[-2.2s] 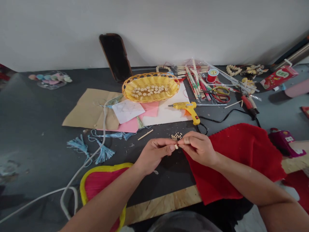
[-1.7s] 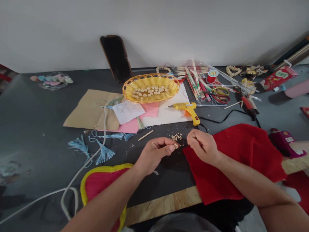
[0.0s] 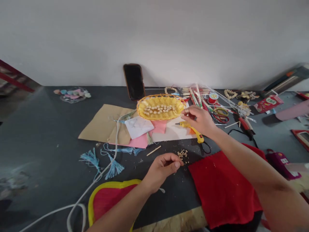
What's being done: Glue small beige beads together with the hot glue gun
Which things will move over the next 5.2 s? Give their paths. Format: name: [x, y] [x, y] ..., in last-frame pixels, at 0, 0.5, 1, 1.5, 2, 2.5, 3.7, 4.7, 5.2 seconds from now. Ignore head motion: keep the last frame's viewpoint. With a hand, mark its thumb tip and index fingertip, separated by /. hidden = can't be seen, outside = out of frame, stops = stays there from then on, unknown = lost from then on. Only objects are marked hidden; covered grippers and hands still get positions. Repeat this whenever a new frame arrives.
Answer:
left hand: [181, 162]/[181, 165] [182, 164]/[182, 169] [181, 163]/[181, 168] [166, 150]/[168, 155] [172, 151]/[171, 148] [174, 170]/[177, 168] [176, 149]/[177, 149] [185, 161]/[181, 161] [187, 163]/[184, 165]
right hand: [182, 117]/[182, 116] [167, 103]/[167, 104] [169, 102]/[167, 103] [190, 132]/[192, 133] [189, 160]/[190, 162] [191, 157]/[182, 156] [192, 154]/[188, 155] [187, 161]/[182, 162] [187, 164]/[186, 166]

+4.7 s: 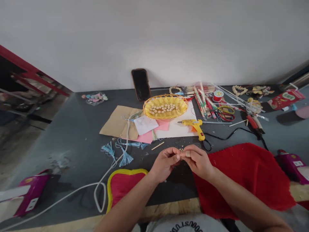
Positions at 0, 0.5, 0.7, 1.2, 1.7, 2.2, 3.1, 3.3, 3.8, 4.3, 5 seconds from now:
left hand: [182, 156]/[180, 156] [184, 158]/[182, 160] [184, 158]/[183, 159] [182, 155]/[180, 158] [181, 156]/[181, 157] [179, 155]/[181, 157] [176, 152]/[179, 151] [175, 157]/[175, 146] [178, 148]/[184, 146] [173, 154]/[176, 148] [184, 142]/[186, 143]
right hand: [184, 156]/[179, 157] [184, 159]/[183, 161] [185, 158]/[184, 159] [185, 157]/[183, 158] [186, 155]/[184, 157] [185, 155]/[185, 157] [191, 146]/[189, 145] [188, 157]/[185, 146] [185, 150]/[183, 144] [186, 152]/[184, 142] [192, 145]/[188, 144]

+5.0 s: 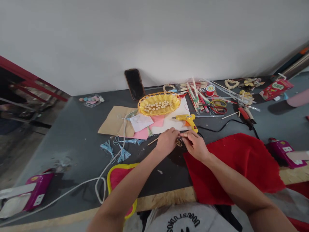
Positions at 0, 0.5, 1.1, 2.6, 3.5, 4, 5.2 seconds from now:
left hand: [177, 136]/[180, 137] [177, 149]/[175, 152] [172, 145]/[175, 156] [163, 157]/[166, 153] [187, 145]/[187, 142] [177, 140]/[181, 140] [174, 146]/[173, 139]
right hand: [184, 138]/[180, 137] [178, 151]/[175, 151] [180, 149]/[180, 151] [176, 144]/[176, 146] [195, 142]/[190, 142] [196, 144]/[190, 142] [176, 148]/[172, 144]

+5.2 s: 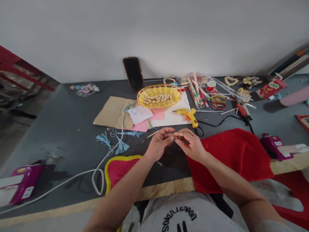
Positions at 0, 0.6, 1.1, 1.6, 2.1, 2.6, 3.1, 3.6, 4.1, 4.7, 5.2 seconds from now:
yellow hot glue gun: [190, 113] [190, 113] [190, 113] [190, 113] [190, 113] [190, 113] [190, 113] [190, 113] [189, 114] [200, 120] [196, 128]
small beige bead: [174, 135] [176, 137] [176, 140] [177, 140] [177, 139] [176, 141] [175, 140] [172, 137] [169, 133] [171, 132] [169, 131]
left hand: [175, 138]/[173, 131] [175, 137]/[173, 136] [178, 140]/[176, 133] [171, 135]/[171, 133] [178, 141]/[179, 142] [178, 143]/[178, 143] [176, 142]/[176, 143] [172, 138]/[171, 139] [169, 134]/[169, 134] [170, 133]/[171, 134] [167, 131]/[168, 131]
right hand: [177, 140]/[173, 136] [179, 140]/[177, 136] [178, 142]/[177, 143] [181, 140]/[180, 140] [180, 141]/[177, 142] [180, 143]/[175, 143] [179, 142]/[174, 143] [198, 122]/[195, 124] [188, 121]/[193, 117] [197, 132]/[195, 124] [195, 134]/[190, 136]

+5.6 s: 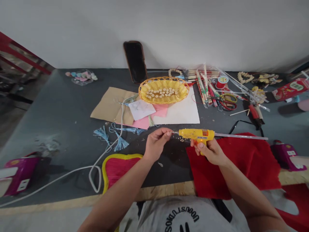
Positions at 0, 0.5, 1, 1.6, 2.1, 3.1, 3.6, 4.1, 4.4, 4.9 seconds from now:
yellow hot glue gun: [201, 137] [200, 137] [200, 137] [200, 138] [200, 137] [205, 122] [200, 114] stops
right hand: [199, 143]/[193, 144] [198, 143]/[194, 147] [198, 143]/[194, 147] [196, 144]/[194, 148] [198, 143]/[193, 145] [205, 123]/[203, 125] [209, 119]/[207, 117] [190, 131]/[190, 133] [190, 131]/[189, 132] [185, 133]/[185, 136]

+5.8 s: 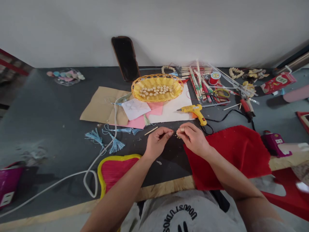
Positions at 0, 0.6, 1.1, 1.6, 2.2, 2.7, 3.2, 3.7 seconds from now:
left hand: [172, 132]/[173, 134] [173, 135]/[175, 136] [174, 135]/[175, 137] [174, 135]/[174, 137] [175, 135]/[175, 138] stops

